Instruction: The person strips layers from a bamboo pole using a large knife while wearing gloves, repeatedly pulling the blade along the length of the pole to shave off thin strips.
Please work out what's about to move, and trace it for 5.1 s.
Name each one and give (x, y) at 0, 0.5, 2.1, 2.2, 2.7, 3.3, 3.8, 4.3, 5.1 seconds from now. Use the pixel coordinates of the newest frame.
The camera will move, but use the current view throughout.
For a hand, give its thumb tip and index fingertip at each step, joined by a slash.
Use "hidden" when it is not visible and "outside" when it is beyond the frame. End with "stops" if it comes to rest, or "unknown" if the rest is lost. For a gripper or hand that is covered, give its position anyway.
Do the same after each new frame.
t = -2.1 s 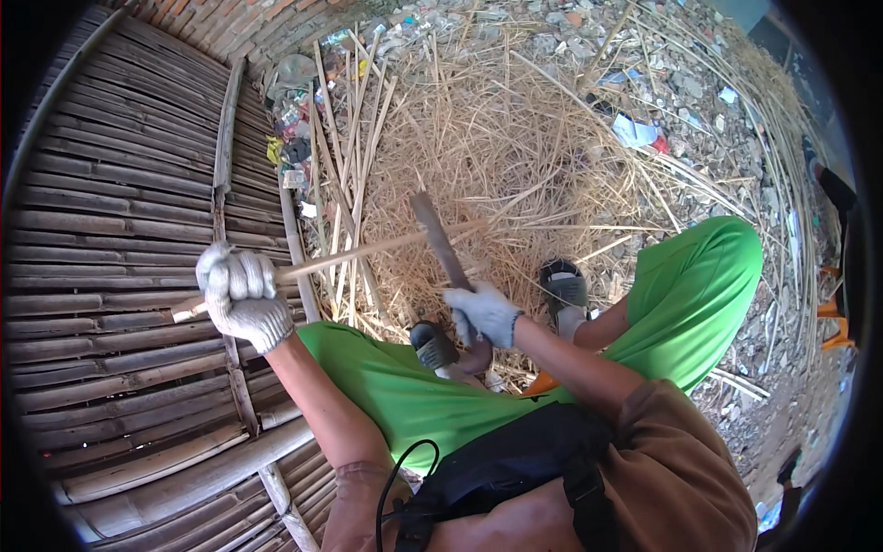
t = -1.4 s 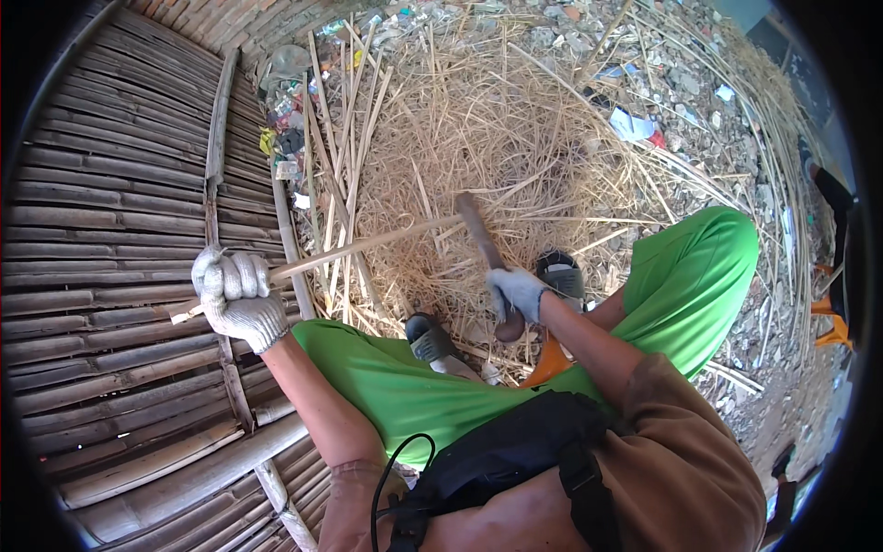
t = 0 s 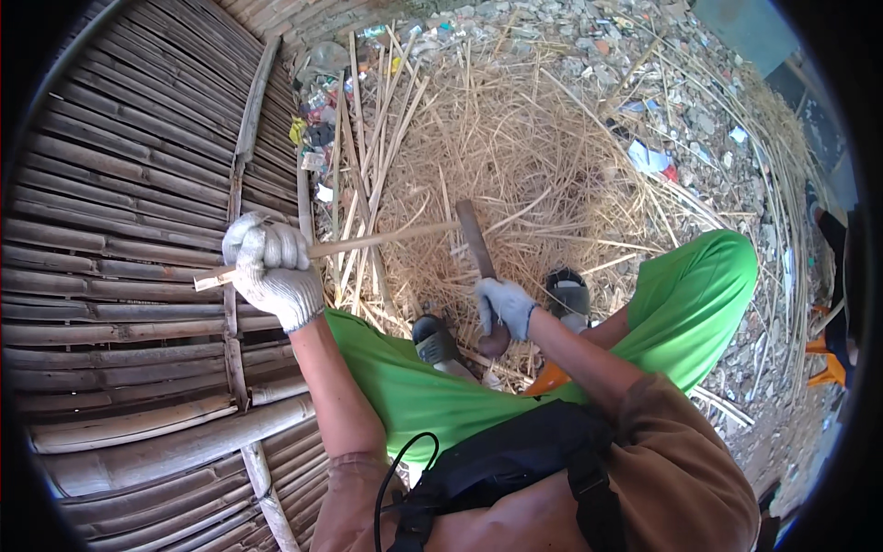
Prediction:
large knife with curved wooden handle: (483, 262) (443, 267) (508, 221) (509, 225) (540, 216) (522, 235) (505, 266) (431, 253) (421, 254)
thin bamboo strip: (331, 248) (312, 264) (361, 181) (341, 152) (302, 188) (247, 186) (333, 216) (339, 232) (354, 223)
left hand: (251, 233)/(254, 217) (245, 246)/(247, 228) (419, 185)/(394, 173) (410, 168)/(397, 163) (293, 151)/(290, 136) (257, 170)/(277, 180) (311, 183)/(318, 176) (308, 206)/(322, 201) (340, 200)/(349, 193)
right hand: (467, 285)/(468, 300) (450, 295)/(460, 310) (502, 243)/(501, 265) (511, 247)/(512, 268) (535, 238)/(535, 254) (518, 253)/(520, 266) (502, 288)/(505, 286) (460, 291)/(463, 278) (457, 284)/(463, 280)

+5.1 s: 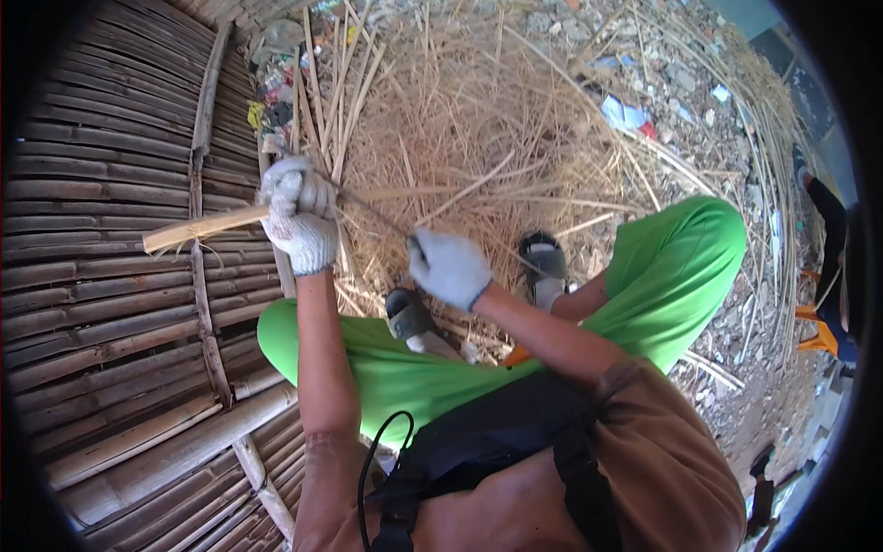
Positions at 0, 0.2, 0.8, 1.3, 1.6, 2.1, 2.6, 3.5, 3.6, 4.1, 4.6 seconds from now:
large knife with curved wooden handle: (390, 226) (448, 226) (391, 218) (473, 230) (405, 223) (462, 236) (500, 229) (482, 225) (441, 234) (412, 241) (412, 230)
thin bamboo strip: (310, 204) (312, 206) (319, 194) (325, 190) (321, 196) (316, 195) (333, 189) (324, 203) (321, 209) (304, 228) (310, 222)
left hand: (293, 182)/(303, 172) (297, 181)/(306, 171) (316, 170)/(327, 158) (311, 166)/(321, 158) (302, 171)/(311, 161) (330, 158)/(339, 146) (314, 163)/(323, 151) (279, 181)/(284, 174) (275, 188)/(280, 178) (237, 227)/(243, 212) (270, 209)/(273, 196)
right hand: (429, 256)/(436, 250) (453, 257)/(460, 252) (432, 247)/(440, 242) (472, 255)/(474, 250) (442, 260)/(447, 254) (480, 267)/(484, 262) (490, 257)/(495, 256) (478, 260)/(483, 263) (452, 262)/(460, 263) (426, 269)/(435, 266) (425, 267)/(434, 265)

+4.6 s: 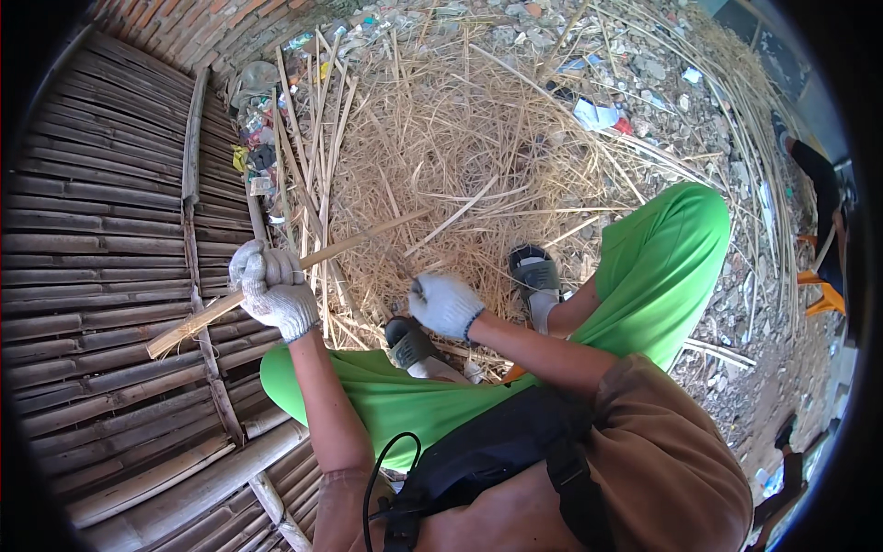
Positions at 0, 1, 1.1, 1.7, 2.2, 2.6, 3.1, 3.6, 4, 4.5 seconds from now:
large knife with curved wooden handle: (396, 261) (467, 248) (448, 251) (413, 253) (463, 245) (480, 246) (392, 251) (396, 245) (424, 249) (388, 253)
thin bamboo strip: (294, 266) (316, 240) (292, 260) (296, 265) (305, 239) (304, 235) (291, 234) (302, 223) (295, 235) (294, 248)
left hand: (255, 259)/(257, 246) (267, 234)/(265, 224) (245, 250)/(244, 237) (263, 256)/(260, 245) (273, 222)/(270, 213) (269, 215)/(263, 211) (251, 217)/(246, 204) (263, 191)/(286, 176) (252, 200)/(272, 195) (249, 226)/(270, 215)
right hand: (413, 295)/(422, 291) (459, 279)/(466, 282) (452, 278)/(460, 282) (419, 280)/(429, 288) (451, 269)/(456, 277) (467, 272)/(472, 270) (404, 280)/(415, 284) (407, 275)/(416, 277) (433, 268)/(439, 271) (402, 277)/(414, 278)

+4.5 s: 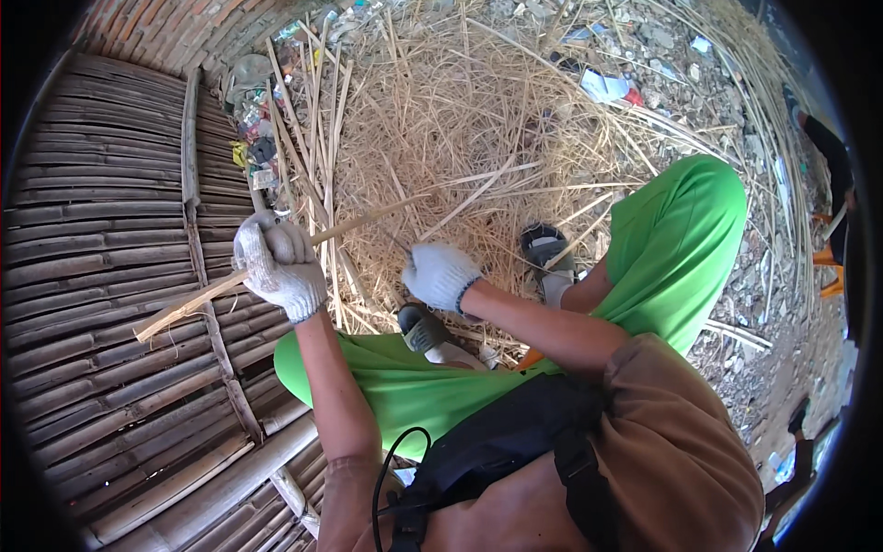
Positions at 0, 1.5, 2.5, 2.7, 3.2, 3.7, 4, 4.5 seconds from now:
large knife with curved wooden handle: (396, 241) (391, 229) (484, 231) (434, 237) (400, 241) (383, 244) (451, 239) (430, 236)
thin bamboo strip: (294, 248) (306, 228) (314, 226) (304, 242) (302, 258) (283, 250) stops
left hand: (245, 231)/(266, 216) (262, 206)/(281, 192) (278, 221)/(292, 205) (272, 230)/(286, 215) (290, 258)/(294, 229) (247, 245)/(247, 227) (249, 229)/(246, 216) (246, 234)/(243, 228)
right hand: (412, 266)/(424, 265) (424, 255)/(428, 253) (464, 256)/(465, 250) (438, 262)/(446, 264) (418, 262)/(427, 262) (418, 271)/(425, 274) (453, 269)/(461, 268) (436, 262)/(444, 265)

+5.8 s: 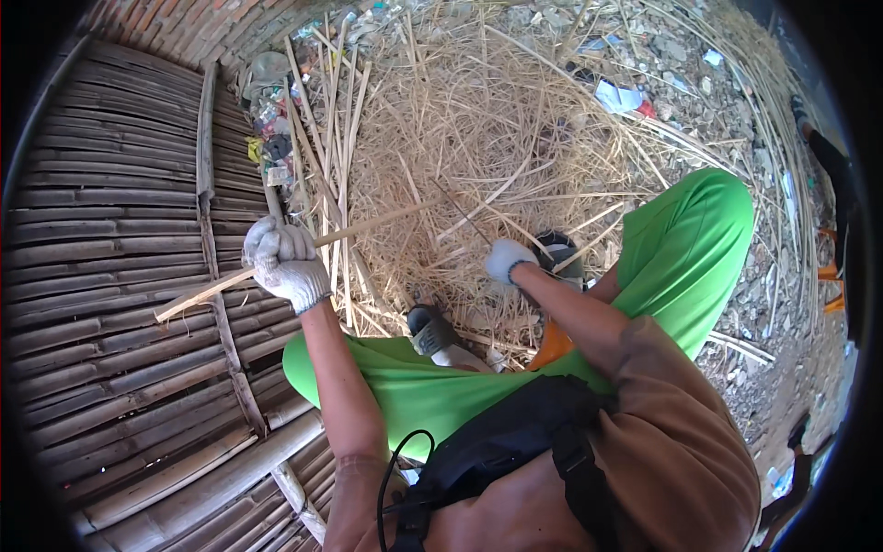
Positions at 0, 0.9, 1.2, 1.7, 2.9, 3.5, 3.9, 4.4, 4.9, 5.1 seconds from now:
large knife with curved wooden handle: (477, 230) (487, 227) (416, 256) (486, 227) (531, 168) (516, 214) (511, 215) (492, 223) (477, 223) (539, 192)
thin bamboo strip: (304, 247) (298, 249) (286, 272) (298, 258) (289, 233) (233, 257) (191, 245) (262, 201) hidden hidden
left hand: (271, 234)/(270, 217) (265, 234)/(263, 223) (254, 262)/(250, 252) (266, 246)/(261, 238) (297, 224)/(299, 222) (258, 247)/(256, 239) (217, 246)/(212, 242) (343, 247)/(335, 247) (261, 221)/(251, 214) (309, 262)/(307, 261)
right hand: (484, 267)/(490, 267) (484, 263)/(490, 260) (436, 279)/(442, 281) (499, 264)/(503, 261) (529, 191)/(531, 204) (518, 237)/(525, 256) (512, 238)/(522, 250) (505, 243)/(515, 254) (497, 247)/(511, 260) (524, 204)/(532, 236)

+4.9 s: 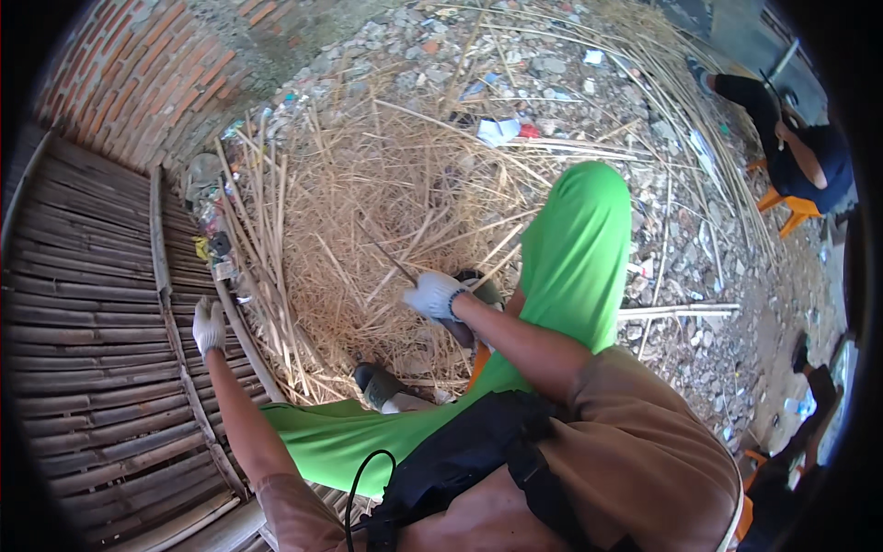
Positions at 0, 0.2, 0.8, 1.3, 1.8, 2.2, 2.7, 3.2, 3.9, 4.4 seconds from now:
large knife with curved wooden handle: (406, 273) (430, 233) (683, 258) (663, 314) (692, 297) (622, 82) (326, 204) (367, 301) (383, 196) (303, 308)
thin bamboo strip: (655, 310) (655, 310) (655, 310) (669, 320) (699, 308) (693, 142) (355, 172) (302, 289) (252, 357) (231, 350)
left hand: (240, 294)/(231, 290) (283, 329)/(282, 328) (271, 313)/(273, 311) (301, 309)/(300, 308) (304, 295)/(305, 296) (334, 181)/(336, 172) (160, 245)/(181, 218) (193, 329)/(205, 309) (173, 385)/(181, 382) (164, 375)/(184, 354)
right hand: (424, 289)/(443, 299) (417, 246)/(434, 270) (663, 264)/(666, 278) (637, 309)/(641, 322) (667, 299)/(672, 307) (635, 133)/(644, 116) (386, 181)/(371, 161) (396, 276)/(388, 266) (416, 230)/(425, 219) (331, 331)/(340, 320)

